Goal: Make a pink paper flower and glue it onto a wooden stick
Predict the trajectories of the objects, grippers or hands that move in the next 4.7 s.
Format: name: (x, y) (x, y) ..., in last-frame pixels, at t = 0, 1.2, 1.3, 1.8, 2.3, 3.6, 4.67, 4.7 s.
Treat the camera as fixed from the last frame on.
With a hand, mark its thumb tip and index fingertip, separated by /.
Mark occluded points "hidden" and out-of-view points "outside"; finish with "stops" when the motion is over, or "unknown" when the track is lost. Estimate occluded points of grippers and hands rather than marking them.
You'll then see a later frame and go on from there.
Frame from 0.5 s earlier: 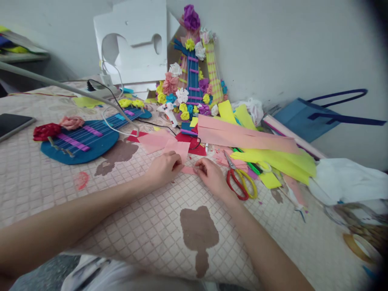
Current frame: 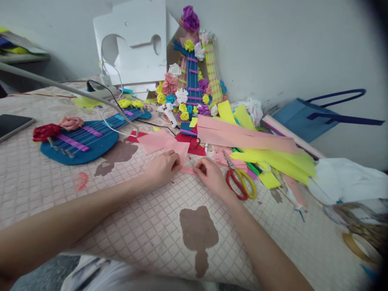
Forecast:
left hand: (177, 166)/(177, 168) (186, 171)/(185, 173) (187, 170)/(184, 172) (183, 167)/(181, 169) (186, 171)/(183, 172) (186, 166)/(181, 170) (188, 170)/(184, 174) (188, 170)/(184, 174)
right hand: (197, 169)/(198, 170) (189, 174)/(189, 175) (188, 176)/(189, 172) (197, 169)/(193, 168) (192, 171)/(193, 174) (198, 168)/(199, 172) (192, 170)/(192, 175) (192, 170)/(192, 175)

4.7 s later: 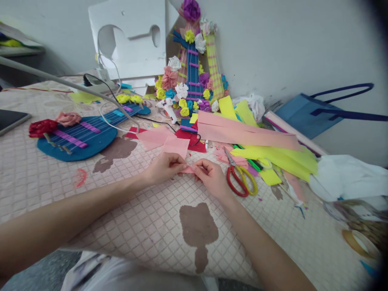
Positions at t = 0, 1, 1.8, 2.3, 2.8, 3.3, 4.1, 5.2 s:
pleated pink paper strip: (190, 169) (192, 168) (191, 165) (200, 166) (239, 153) (235, 155) hidden hidden
red and yellow scissors: (238, 175) (238, 175) (238, 175) (238, 175) (237, 175) (254, 170) (235, 172) (238, 177)
left hand: (188, 167)/(184, 171) (183, 165)/(183, 169) (182, 165)/(182, 161) (195, 163)/(193, 166) (231, 152)/(229, 157) (228, 158)/(226, 160) (207, 165)/(205, 166) (176, 164)/(182, 161)
right hand: (192, 166)/(192, 171) (196, 170)/(194, 166) (199, 166)/(201, 169) (204, 167)/(204, 170) (237, 179)/(243, 172) (252, 172)/(261, 169) (239, 178)/(237, 176) (190, 166)/(182, 160)

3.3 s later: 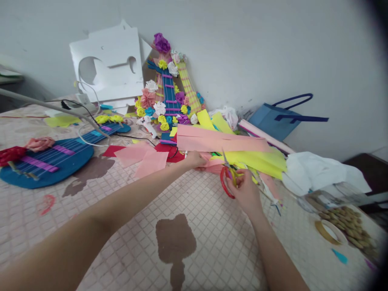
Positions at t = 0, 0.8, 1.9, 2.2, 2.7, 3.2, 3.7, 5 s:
pink paper square: (152, 163) (152, 163) (155, 158) (159, 157) (155, 164) (151, 170) (151, 169) (156, 170)
red and yellow scissors: (229, 175) (212, 179) (216, 183) stops
left hand: (206, 166)/(205, 169) (184, 176)/(183, 177) (151, 178)/(156, 174) (153, 181)/(155, 162) (146, 176)/(145, 178) (143, 178)/(145, 183) (146, 176)/(146, 176) (151, 182)/(152, 182)
right hand: (227, 178)/(235, 173) (214, 184)/(213, 183) (169, 178)/(160, 173) (168, 173)/(166, 172) (170, 180)/(163, 173) (168, 185)/(161, 182) (167, 183)/(162, 184) (165, 180)/(166, 182)

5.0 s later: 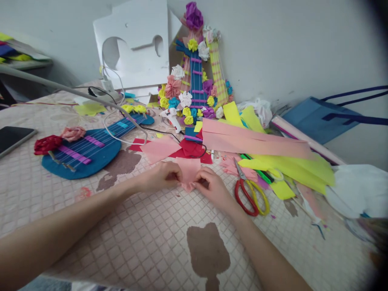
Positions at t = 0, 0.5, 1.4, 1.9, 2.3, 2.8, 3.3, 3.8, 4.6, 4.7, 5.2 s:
left hand: (180, 183)/(180, 183) (180, 181)/(181, 183) (182, 178)/(185, 178) (182, 179)/(184, 179) (182, 179)/(184, 179) (182, 179)/(184, 178) (181, 179)/(183, 179) (181, 179)/(183, 179) (173, 168)/(177, 166) (176, 168)/(179, 168) (182, 183)/(188, 183)
right hand: (194, 182)/(195, 185) (194, 181)/(196, 185) (193, 180)/(195, 183) (194, 181)/(192, 182) (194, 181)/(191, 182) (192, 182)/(191, 181) (189, 188)/(191, 182) (188, 187)/(190, 182) (186, 187)/(190, 181) (186, 187)/(190, 181) (192, 188)/(191, 180)

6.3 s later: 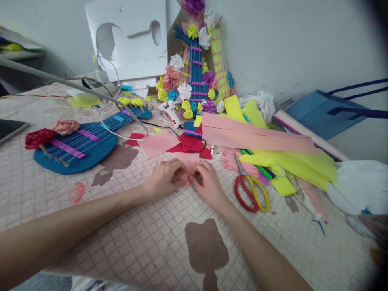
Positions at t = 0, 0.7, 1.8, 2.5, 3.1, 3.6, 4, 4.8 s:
left hand: (179, 181)/(185, 175) (182, 180)/(187, 179) (185, 186)/(185, 178) (178, 173)/(187, 173) (177, 176)/(188, 175) (179, 164)/(171, 172) (179, 176)/(181, 177) (180, 180)/(183, 177)
right hand: (192, 175)/(192, 178) (193, 178)/(191, 175) (202, 174)/(198, 168) (196, 174)/(192, 174) (196, 175)/(191, 176) (216, 163)/(215, 172) (196, 181)/(192, 182) (192, 178)/(192, 174)

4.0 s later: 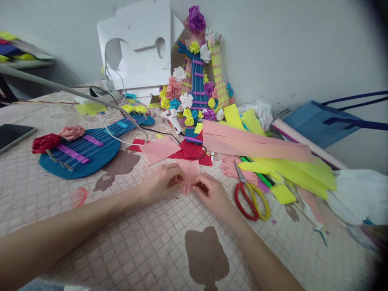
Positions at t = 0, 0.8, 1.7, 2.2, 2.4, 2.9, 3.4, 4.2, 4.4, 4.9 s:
left hand: (180, 182)/(182, 184) (181, 186)/(184, 183) (178, 171)/(181, 158) (179, 167)/(175, 167) (183, 171)/(182, 171) (178, 184)/(185, 177) (173, 181)/(183, 173) (179, 180)/(180, 183) (181, 179)/(182, 181) (184, 180)/(184, 181)
right hand: (196, 187)/(193, 189) (193, 185)/(192, 181) (197, 180)/(192, 178) (183, 188)/(185, 178) (187, 185)/(184, 183) (207, 180)/(197, 178) (201, 190)/(194, 191) (195, 184)/(196, 187) stops

